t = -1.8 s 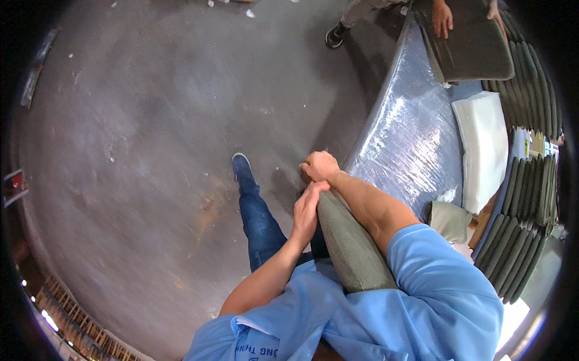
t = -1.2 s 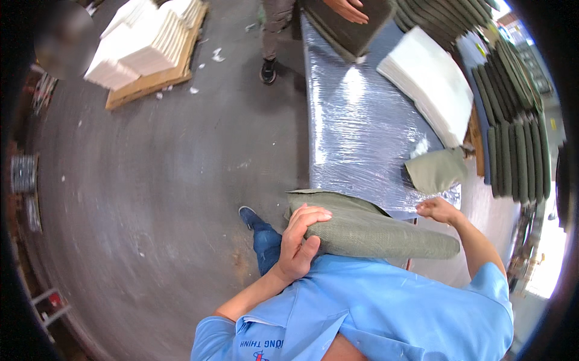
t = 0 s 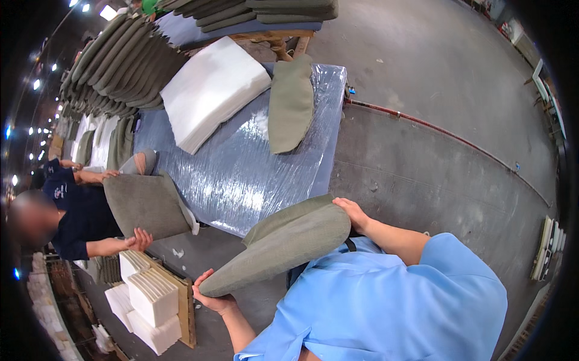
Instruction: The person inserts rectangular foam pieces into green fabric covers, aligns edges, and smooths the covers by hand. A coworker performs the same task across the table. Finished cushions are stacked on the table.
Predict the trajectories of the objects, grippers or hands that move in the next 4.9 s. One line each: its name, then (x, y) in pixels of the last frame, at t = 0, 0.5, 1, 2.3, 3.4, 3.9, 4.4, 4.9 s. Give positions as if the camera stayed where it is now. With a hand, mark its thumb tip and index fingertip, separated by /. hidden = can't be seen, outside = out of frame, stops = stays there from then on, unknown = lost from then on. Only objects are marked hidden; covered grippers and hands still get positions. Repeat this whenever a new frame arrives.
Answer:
green fabric-covered cushion: (280, 245) (272, 241) (280, 240) (274, 256) (279, 257) (276, 260) (278, 253) (300, 237)
left hand: (192, 286)/(203, 276) (189, 281)/(199, 269) (194, 278)/(206, 276) (198, 270)/(215, 261) (216, 290)/(224, 272) (193, 279)/(210, 276) (202, 271)/(207, 267) (290, 274)/(294, 229)
right hand: (336, 197)/(329, 201) (325, 198)/(320, 202) (333, 195)/(329, 196) (369, 214)/(345, 221) (391, 197)/(367, 212) (372, 211)/(347, 224) (359, 210)/(337, 216) (345, 220)/(333, 221)

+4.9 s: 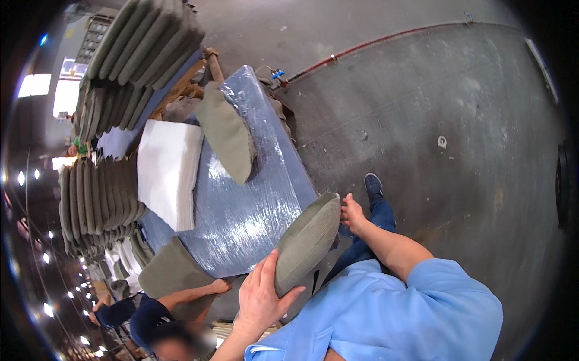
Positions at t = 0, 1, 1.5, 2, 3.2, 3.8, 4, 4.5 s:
green fabric-covered cushion: (308, 242) (308, 264) (304, 265) (309, 265) (337, 275) (317, 270) (319, 250) (303, 252)
left hand: (301, 290)/(273, 252) (325, 202)/(323, 197) (324, 202)/(321, 202) (332, 201)/(333, 200) (343, 189)/(341, 187) (334, 199)/(338, 196) (329, 294)/(321, 242) (295, 285)/(272, 249)
right hand: (348, 192)/(339, 199) (335, 196)/(323, 203) (351, 195)/(340, 205) (342, 194)/(338, 207) (343, 206)/(346, 211) (343, 200)/(344, 204) (343, 197)/(344, 201) (339, 193)/(324, 200)

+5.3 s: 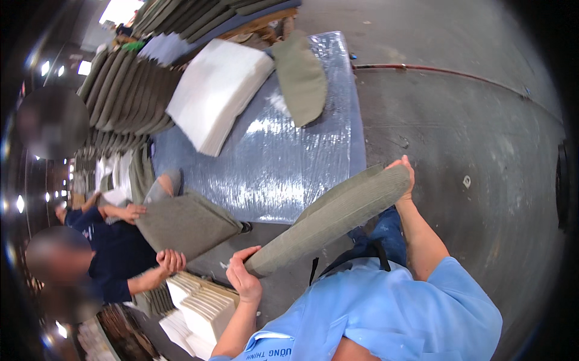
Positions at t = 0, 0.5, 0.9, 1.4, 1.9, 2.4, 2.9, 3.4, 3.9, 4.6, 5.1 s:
green fabric-covered cushion: (333, 217) (338, 208) (332, 203) (324, 195) (321, 232) (299, 216) (302, 214) (329, 203) (336, 189) (339, 193) (333, 189)
left hand: (237, 259)/(255, 251) (253, 247)/(269, 239) (225, 223)/(241, 214) (235, 130)/(284, 128) (297, 246)/(278, 192) (334, 281)/(289, 226) (289, 242)/(276, 184) (301, 150)/(287, 116) (293, 89)/(306, 87) (297, 91)/(309, 98) (273, 82)/(281, 91)
right hand: (405, 155)/(389, 168) (407, 154)/(400, 150) (431, 159)/(415, 155) (362, 210)/(355, 199) (349, 208)/(321, 163) (330, 219)/(313, 177) (322, 244)/(314, 199) (309, 136)/(313, 101) (300, 59)/(307, 79) (289, 61)/(306, 73) (292, 72)/(284, 90)

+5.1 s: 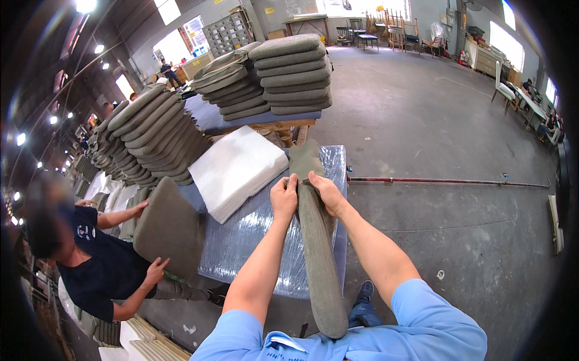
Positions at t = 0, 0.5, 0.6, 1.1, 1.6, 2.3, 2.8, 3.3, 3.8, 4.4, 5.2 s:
green fabric-covered cushion: (319, 257) (328, 256) (325, 257) (327, 258) (351, 253) (297, 267) (300, 272) (314, 296) (321, 305) (334, 314) (337, 320)
left hand: (295, 174)/(297, 182) (292, 155)/(299, 167) (290, 154)/(296, 166) (301, 286)/(298, 291) (288, 282)/(301, 286) (224, 258)/(237, 258) (228, 274)/(244, 267) (278, 327)/(276, 320) (277, 338)/(279, 329) (291, 284)/(284, 276) (297, 273)/(294, 278)
right hand: (310, 170)/(301, 182) (313, 179)/(308, 185) (312, 179)/(307, 186) (319, 239)/(337, 198) (392, 216)/(389, 197) (359, 232)/(359, 230) (372, 233)/(364, 238) (384, 253)/(380, 253) (315, 270)/(313, 261) (304, 277)/(305, 272) (303, 272)/(310, 271)

